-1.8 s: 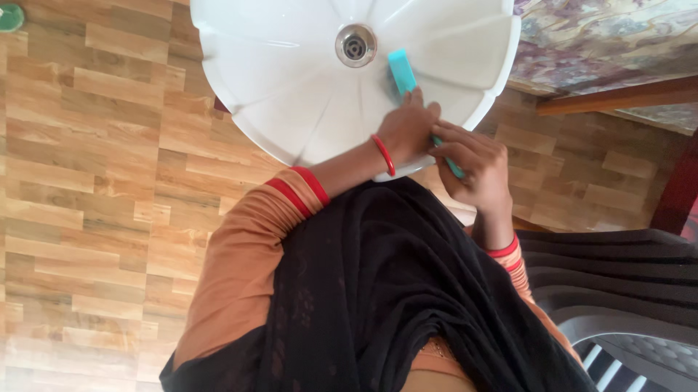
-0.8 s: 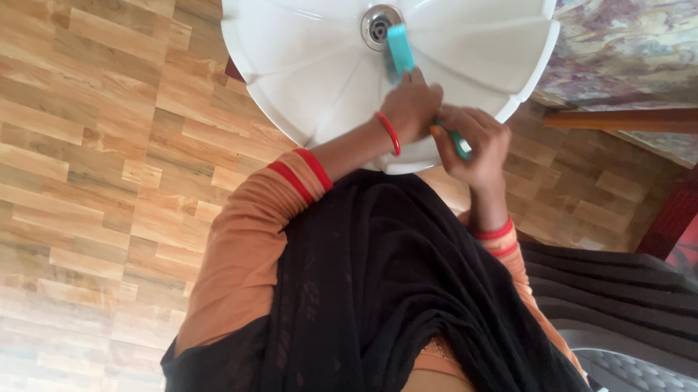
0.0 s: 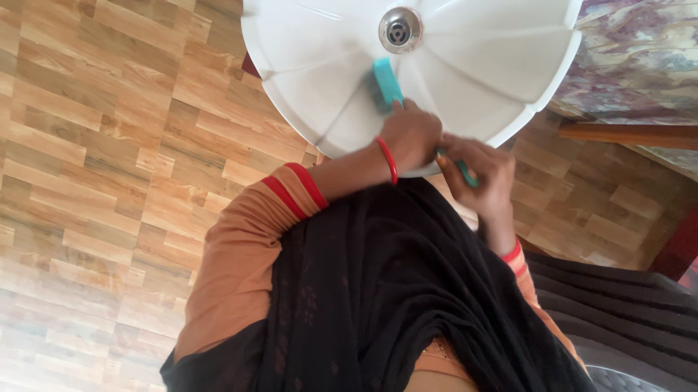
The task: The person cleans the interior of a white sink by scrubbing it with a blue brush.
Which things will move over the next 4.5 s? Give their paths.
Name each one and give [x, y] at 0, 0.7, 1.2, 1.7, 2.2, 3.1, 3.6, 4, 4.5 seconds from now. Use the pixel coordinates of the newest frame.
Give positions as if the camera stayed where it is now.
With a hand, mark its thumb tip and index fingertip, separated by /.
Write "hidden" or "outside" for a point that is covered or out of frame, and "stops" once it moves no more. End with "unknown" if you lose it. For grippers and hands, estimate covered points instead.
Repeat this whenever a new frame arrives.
blue scrub brush: [390, 91] [379, 42] [386, 49] [389, 58] [398, 66] [396, 69] [394, 76] [365, 34] [374, 37]
left hand: [430, 147]/[422, 135] [415, 108]/[405, 95] [415, 109]/[407, 100] [414, 119]/[409, 111] [416, 126]/[413, 115] [413, 127]/[407, 112] [411, 129]/[408, 111] [389, 89]/[385, 75] [394, 92]/[389, 77]
right hand: [441, 152]/[445, 154] [418, 122]/[424, 117] [445, 143]/[420, 119] [448, 157]/[423, 132] [450, 164]/[426, 144] [444, 160]/[422, 146] [439, 156]/[421, 148] [416, 115]/[397, 109] [417, 120]/[399, 113]

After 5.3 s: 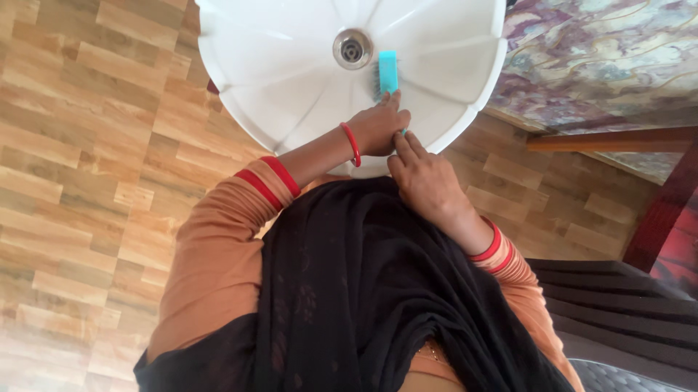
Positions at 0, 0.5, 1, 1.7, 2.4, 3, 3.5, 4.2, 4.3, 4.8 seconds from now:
blue scrub brush: [389, 83] [366, 52] [379, 14] [367, 39] outside outside [326, 17] [336, 21] [339, 45] [362, 35]
left hand: [397, 130]/[397, 117] [377, 105]/[379, 90] [392, 69]/[392, 55] [376, 92]/[376, 74] [356, 39]/[352, 27] [356, 35]/[351, 24] [351, 72]/[346, 64] [354, 68]/[351, 59] [361, 99]/[358, 88] [377, 89]/[375, 78]
right hand: [404, 169]/[401, 161] [391, 143]/[389, 140] [394, 113]/[396, 111] [376, 131]/[383, 130] [363, 85]/[370, 84] [369, 78]/[370, 78] [373, 117]/[370, 117] [368, 117]/[370, 119] [377, 140]/[377, 141] [383, 132]/[380, 125]

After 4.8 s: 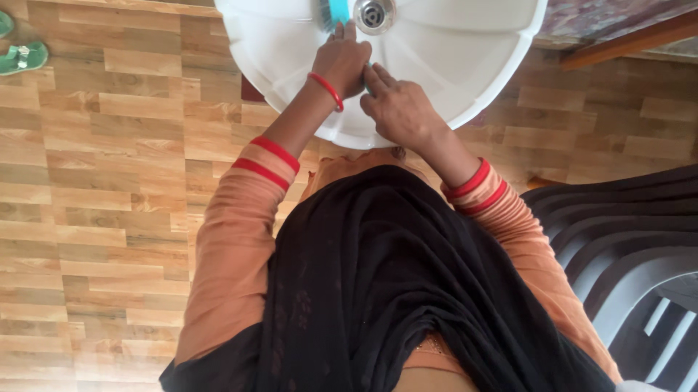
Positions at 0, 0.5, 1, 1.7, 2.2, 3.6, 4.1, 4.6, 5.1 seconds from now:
blue scrub brush: [339, 14] [351, 38] [340, 45] [370, 67] [362, 55] [331, 44] [331, 39] [337, 36] [355, 10]
left hand: [367, 67]/[362, 56] [383, 80]/[372, 75] [383, 93]/[370, 80] [407, 105]/[396, 89] [398, 100]/[388, 87] [382, 90]/[374, 88] [382, 94]/[377, 93] [388, 89]/[381, 88] [385, 67]/[377, 52]
right hand: [384, 112]/[379, 106] [403, 119]/[395, 118] [387, 112]/[385, 106] [415, 131]/[413, 125] [412, 128]/[407, 121] [425, 115]/[394, 92] [431, 119]/[399, 94] [433, 116]/[403, 93] [416, 101]/[394, 75]

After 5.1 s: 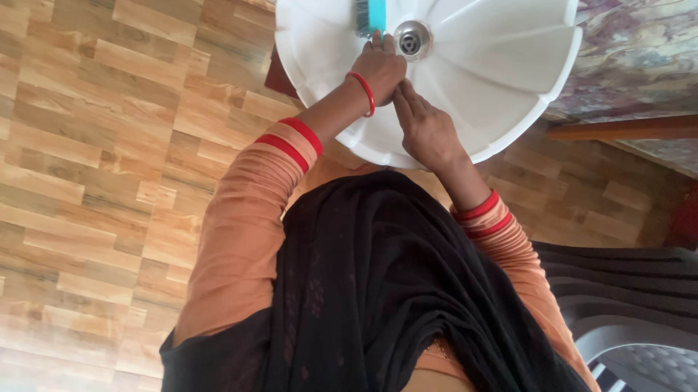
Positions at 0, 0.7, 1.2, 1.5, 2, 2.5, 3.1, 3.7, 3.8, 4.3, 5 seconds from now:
blue scrub brush: [377, 21] [358, 2] outside [358, 21] [374, 36] [395, 27] [414, 28] [451, 48] [457, 23] [422, 51] [388, 49]
left hand: [394, 81]/[389, 66] [382, 61]/[377, 38] [381, 47]/[379, 31] [379, 76]/[375, 56] [388, 94]/[386, 79] [393, 87]/[393, 73] [409, 89]/[412, 75] [433, 102]/[442, 93] [439, 84]/[447, 75] [420, 115]/[423, 95] [414, 112]/[405, 95]
right hand: [414, 119]/[399, 89] [411, 111]/[390, 69] [411, 87]/[390, 51] [396, 115]/[381, 85] [399, 126]/[392, 97] [396, 126]/[394, 93] [401, 121]/[406, 93] [428, 136]/[421, 116] [439, 114]/[434, 99] [439, 136]/[432, 122] [436, 130]/[425, 122]

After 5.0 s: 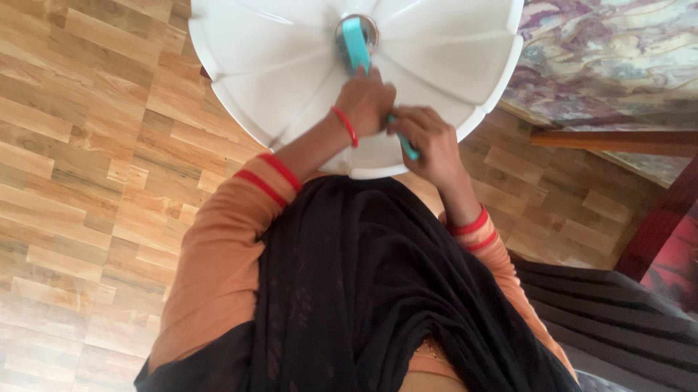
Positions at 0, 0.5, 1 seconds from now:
left hand: [389, 119]/[381, 101] [388, 120]/[376, 109] [383, 123]/[375, 120]

